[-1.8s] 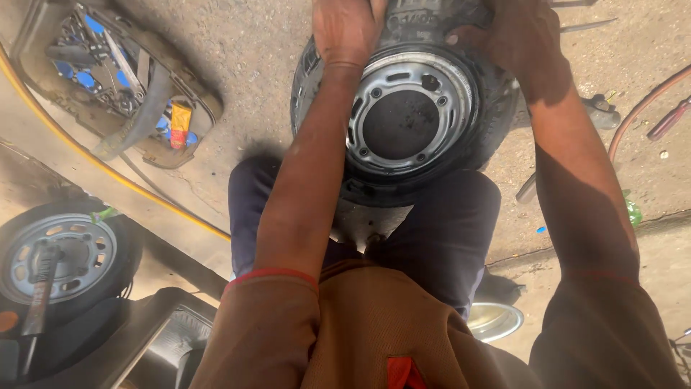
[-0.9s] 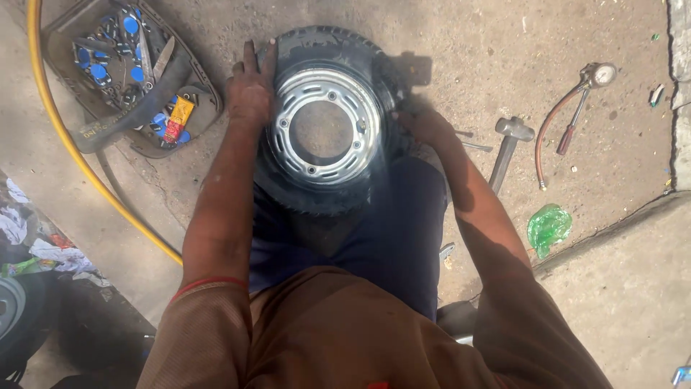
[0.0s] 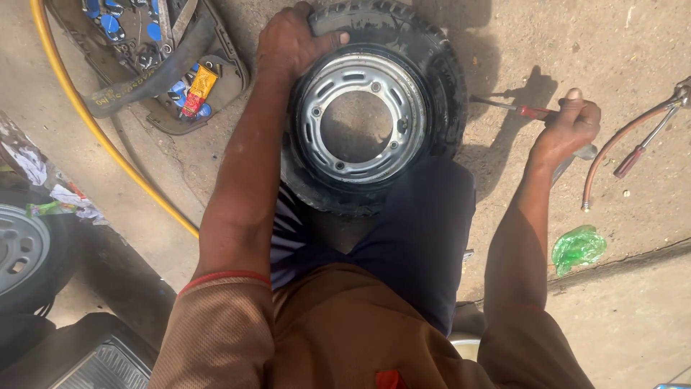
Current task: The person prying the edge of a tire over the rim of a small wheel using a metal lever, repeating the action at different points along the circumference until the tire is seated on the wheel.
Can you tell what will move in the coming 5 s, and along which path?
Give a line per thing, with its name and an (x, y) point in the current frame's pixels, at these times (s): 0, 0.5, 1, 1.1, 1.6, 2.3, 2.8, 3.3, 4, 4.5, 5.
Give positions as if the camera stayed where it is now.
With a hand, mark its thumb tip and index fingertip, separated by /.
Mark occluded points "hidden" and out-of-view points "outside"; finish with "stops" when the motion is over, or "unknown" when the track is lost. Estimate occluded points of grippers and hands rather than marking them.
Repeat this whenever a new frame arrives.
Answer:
small wheel with black tire and silver rim: (362, 117) (339, 123) (348, 121) (348, 121) (351, 118) (352, 105) (361, 112) (373, 124) (388, 140) (371, 130) (393, 100)
metal lever with red handle: (524, 110) (406, 127) (313, 135) (315, 131) (323, 121) (258, 118) (260, 135) (486, 67) (489, 86) (474, 211) (339, 124)
left hand: (346, 44)/(310, 17) (337, 60)/(326, 1) (342, 61)/outside (343, 61)/outside (346, 53)/(323, 15) (345, 53)/outside (358, 63)/outside unknown
right hand: (565, 97)/(557, 106) (415, 140)/(410, 137) (319, 141)/(309, 153) (321, 138)/(311, 150) (330, 126)/(321, 140) (264, 96)/(261, 101) (270, 114)/(262, 115) (458, 92)/(474, 84) (459, 110)/(477, 106) (478, 211)/(489, 199) (346, 136)/(346, 130)

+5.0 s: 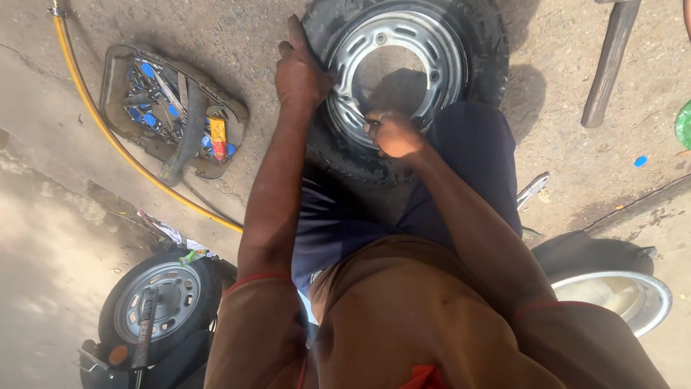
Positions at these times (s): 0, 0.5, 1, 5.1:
small wheel with black tire and silver rim: (397, 76) (397, 80) (394, 81) (401, 96)
metal lever with red handle: (364, 119) (357, 115) (356, 115) (384, 189)
left hand: (334, 77)/(286, 17) (334, 79)/(290, 22) (331, 79)/(286, 26) (332, 62)/(318, 73)
right hand: (366, 127)/(366, 122) (361, 123)/(359, 123) (357, 121)/(357, 120) (385, 211)/(379, 202)

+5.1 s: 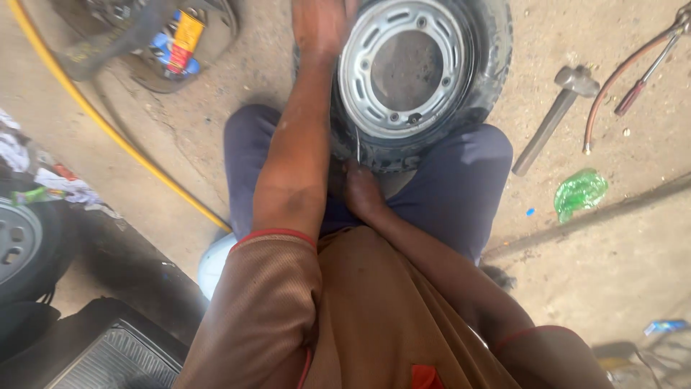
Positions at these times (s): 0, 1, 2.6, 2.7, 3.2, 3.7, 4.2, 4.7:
small wheel with black tire and silver rim: (408, 67) (422, 69) (428, 75) (434, 73) (429, 87) (456, 35) (443, 64) (442, 56)
metal lever with red handle: (357, 155) (399, 170) (434, 171) (435, 175) (438, 184) (408, 134) (432, 154) (437, 132)
left hand: outside/(333, 6) (322, 49)/(290, 51) (334, 53)/(322, 66) (336, 52)/(321, 67) (351, 48)/(320, 38) (373, 16)/(361, 26) (360, 38)/(315, 15) (362, 38)/(316, 14)
right hand: (352, 177)/(348, 166) (401, 192)/(399, 156) (439, 191)/(442, 172) (440, 191)/(446, 176) (445, 203)/(450, 194) (402, 155)/(411, 152) (447, 167)/(450, 163) (444, 135)/(452, 138)

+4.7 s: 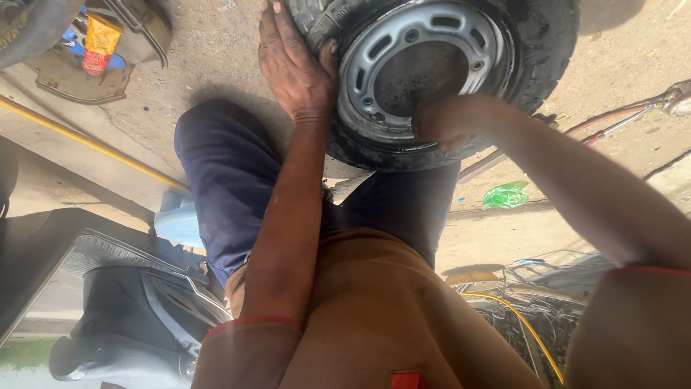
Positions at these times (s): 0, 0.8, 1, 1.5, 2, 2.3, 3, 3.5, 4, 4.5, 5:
small wheel with black tire and silver rim: (426, 70) (432, 69) (433, 68) (441, 37) (445, 27) (441, 52) (429, 30) (442, 40) (428, 40) (416, 60) (409, 59)
metal lever with red handle: (416, 135) (401, 169) (407, 163) (427, 154) (450, 92) (429, 78) (402, 91) (379, 93) (319, 123) (381, 121) outside
left hand: (334, 34)/(275, 8) (339, 23)/(286, 4) (339, 17)/outside (366, 94)/(310, 87) (382, 113)/(341, 99) (363, 113)/(322, 88) outside outside outside outside (337, 99)/(297, 74)
right hand: (423, 142)/(431, 143) (391, 186)/(401, 182) (401, 182)/(412, 179) (429, 176)/(436, 167) (452, 125)/(461, 95) (415, 103)/(434, 88) (422, 97)/(402, 82) (395, 100)/(377, 90) (312, 132)/(297, 127) (383, 138)/(390, 136) (503, 15)/(536, 3)

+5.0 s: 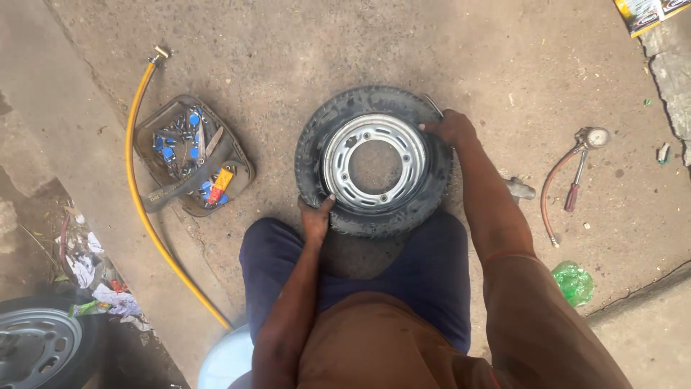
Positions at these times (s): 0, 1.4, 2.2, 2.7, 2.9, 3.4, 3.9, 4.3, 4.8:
small wheel with black tire and silver rim: (375, 163) (380, 165) (381, 185) (388, 182) stops
metal lever with red handle: (437, 110) (461, 161) (456, 183) (470, 187) (382, 211) (359, 197) (347, 200) (351, 212) (356, 225)
left hand: (331, 196)/(305, 189) (342, 97)/(323, 107) (337, 123)/(322, 124) (349, 135)/(327, 129) (351, 136)/(329, 129) (351, 137)/(327, 128) (352, 137)/(330, 127) (349, 140)/(329, 120) (351, 140)/(330, 121)
right hand: (421, 126)/(442, 119) (449, 170)/(459, 171) (443, 186)/(454, 192) (451, 193)/(458, 197) (390, 220)/(390, 211) (371, 193)/(359, 203) (355, 199)/(344, 207) (323, 206)/(316, 208) (362, 232)/(357, 231)

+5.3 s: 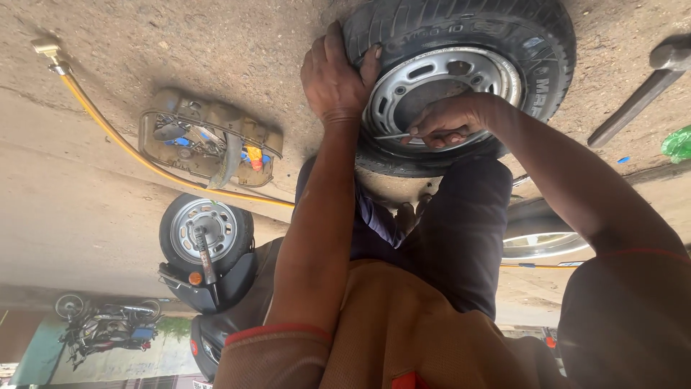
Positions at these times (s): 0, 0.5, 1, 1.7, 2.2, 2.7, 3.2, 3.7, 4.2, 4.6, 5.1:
small wheel with black tire and silver rim: (448, 89) (448, 88) (458, 95) (449, 64) (438, 96) (424, 96) (411, 114) (437, 67) (421, 70) (436, 69) (433, 77)
metal lever with red handle: (402, 136) (369, 161) (377, 158) outside (417, 28) (538, 43) (520, 57) outside (563, 44) (553, 76) (400, 112)
left hand: (376, 44)/(332, 21) (378, 46)/(338, 11) (378, 43)/(335, 11) (381, 27)/outside (375, 65)/(322, 40) (469, 35)/outside (473, 37)/outside (365, 114)/(321, 94) (354, 79)/(305, 47) (377, 19)/(326, 17) (375, 31)/(322, 21)
right hand: (416, 134)/(406, 143) (372, 167)/(367, 166) (377, 168)/(381, 167) (411, 7)/outside (431, 46)/outside (500, 66)/(530, 47) (500, 49)/(544, 31) (527, 35)/(573, 12) (503, 84)/(525, 89) (518, 91)/(552, 75) (416, 118)/(408, 109)

